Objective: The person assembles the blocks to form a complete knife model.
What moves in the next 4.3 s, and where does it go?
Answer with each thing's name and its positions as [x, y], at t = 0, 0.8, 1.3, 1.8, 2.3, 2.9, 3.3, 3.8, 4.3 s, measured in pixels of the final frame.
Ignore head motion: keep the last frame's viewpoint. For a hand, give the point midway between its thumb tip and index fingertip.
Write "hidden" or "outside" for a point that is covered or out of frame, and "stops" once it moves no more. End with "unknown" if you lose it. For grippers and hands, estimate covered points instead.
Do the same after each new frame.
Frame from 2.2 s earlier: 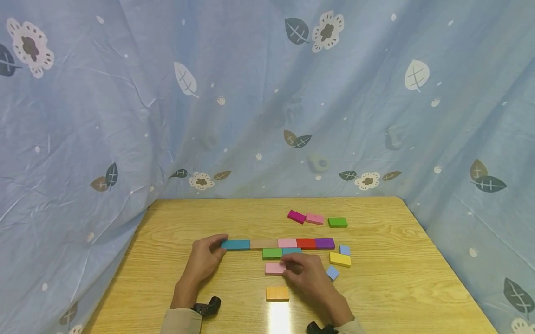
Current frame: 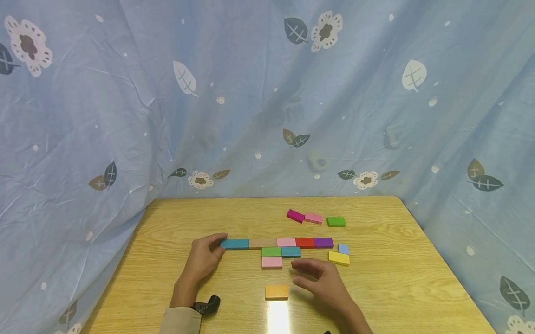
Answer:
orange rectangular block: [277, 292] [277, 292] [276, 291] [288, 277] [294, 266] [295, 265] [292, 263] stops
right hand: [294, 274] [291, 290] [283, 293] [296, 279] [302, 268] [302, 267] [298, 267] [297, 265] [300, 260]

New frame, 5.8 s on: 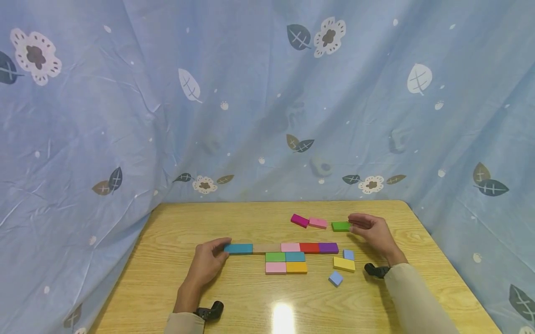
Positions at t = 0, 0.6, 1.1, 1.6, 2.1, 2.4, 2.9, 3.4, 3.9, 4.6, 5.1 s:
green rectangular block: [341, 226] [340, 226] [346, 233] [327, 256] [296, 274] [284, 281] [278, 288] [276, 284] [275, 280] stops
right hand: [352, 223] [350, 225] [356, 234] [338, 259] [306, 276] [293, 282] [286, 289] [283, 288] [282, 283] stops

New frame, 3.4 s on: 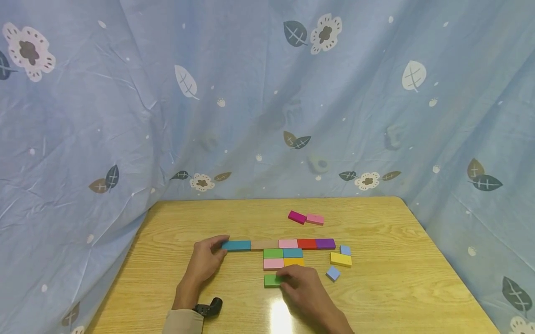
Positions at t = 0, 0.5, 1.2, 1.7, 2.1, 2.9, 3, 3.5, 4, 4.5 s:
left hand: [228, 245] [228, 245] [228, 245] [228, 245] [232, 243] [277, 270] [278, 272] [279, 276] stops
right hand: [280, 284] [279, 279] [279, 277] [280, 276] [302, 262] [351, 249] [353, 251] [356, 258] [351, 261] [355, 262]

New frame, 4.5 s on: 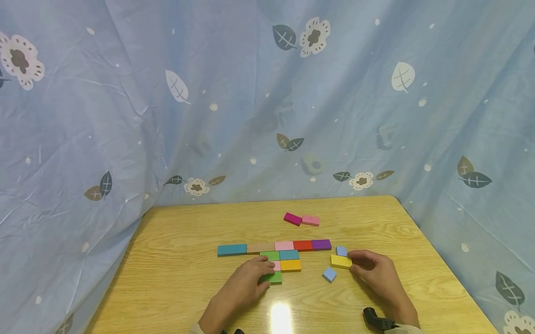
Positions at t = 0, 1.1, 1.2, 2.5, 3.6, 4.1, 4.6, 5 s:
yellow rectangular block: [341, 262] [315, 269] [309, 270] [291, 275] stops
left hand: [274, 279] [274, 279] [274, 279] [274, 279] [275, 279] [282, 278] [287, 280] [286, 281]
right hand: [350, 262] [325, 268] [319, 270] [299, 278] [298, 278] [320, 251] [345, 243] [345, 246]

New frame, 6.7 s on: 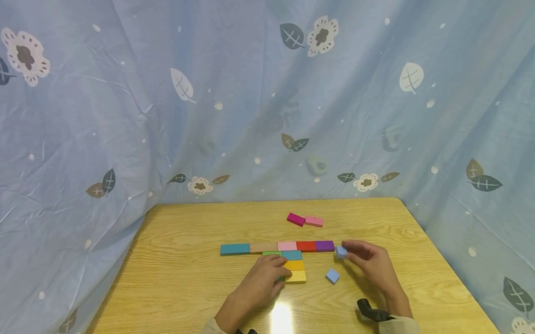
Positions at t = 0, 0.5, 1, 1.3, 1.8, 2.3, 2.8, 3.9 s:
small light blue square block: [341, 251] [325, 249] [312, 252] [309, 254] [308, 255] [307, 256] [307, 256] [310, 261]
right hand: [346, 250] [329, 249] [314, 252] [310, 255] [309, 256] [306, 257] [307, 257] [313, 262]

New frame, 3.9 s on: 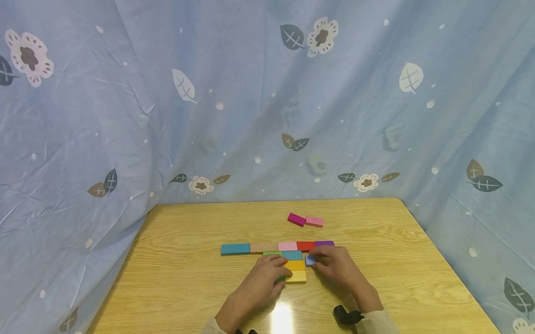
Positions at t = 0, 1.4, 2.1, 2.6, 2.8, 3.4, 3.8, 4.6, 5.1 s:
small light blue square block: [311, 261] [355, 258] stops
bright pink rectangular block: [314, 222] [314, 222] [319, 221] [330, 235] [330, 238] [314, 251] [312, 254] stops
right hand: [314, 262] [326, 220] [326, 221] [339, 237] [338, 239] [322, 251] [319, 254] stops

